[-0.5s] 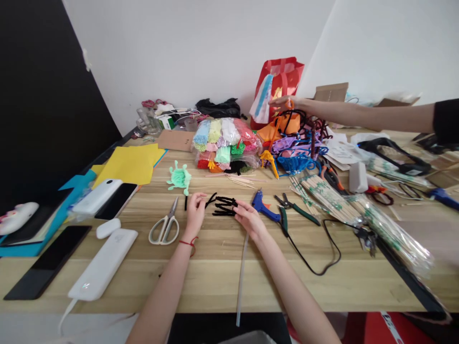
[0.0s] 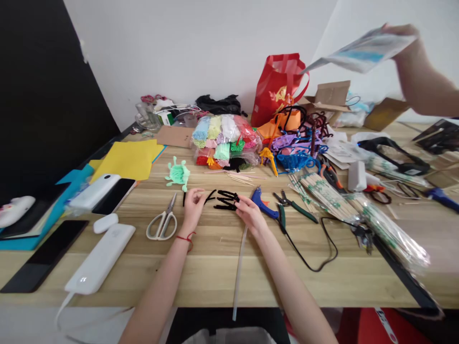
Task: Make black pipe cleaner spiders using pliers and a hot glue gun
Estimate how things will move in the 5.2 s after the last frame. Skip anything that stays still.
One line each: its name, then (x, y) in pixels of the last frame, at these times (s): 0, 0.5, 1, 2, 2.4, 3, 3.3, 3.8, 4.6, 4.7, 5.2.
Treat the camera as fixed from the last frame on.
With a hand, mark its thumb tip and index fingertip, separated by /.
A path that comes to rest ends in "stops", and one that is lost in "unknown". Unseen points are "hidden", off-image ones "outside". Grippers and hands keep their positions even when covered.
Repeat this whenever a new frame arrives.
black pipe cleaner spider leg assembly: (227, 200) (223, 203) (220, 205) (219, 207) (223, 206) (223, 207) (223, 206) (223, 205) stops
left hand: (206, 196)/(205, 194) (200, 193)/(200, 194) (197, 194)/(196, 192) (200, 198)/(198, 200) (201, 199)/(201, 201) (196, 196)/(195, 206) (193, 195)/(196, 200) (204, 201)/(202, 203) (197, 196)/(195, 205) (197, 195)/(198, 202) (220, 204)/(219, 214)
right hand: (236, 206)/(239, 198) (232, 209)/(237, 200) (232, 208)/(237, 202) (228, 214)/(233, 203) (234, 207)/(239, 203) (235, 207)/(239, 204) (235, 207)/(239, 204) (235, 207)/(238, 204) (236, 206)/(242, 202) (238, 204)/(243, 201) (232, 208)/(235, 201)

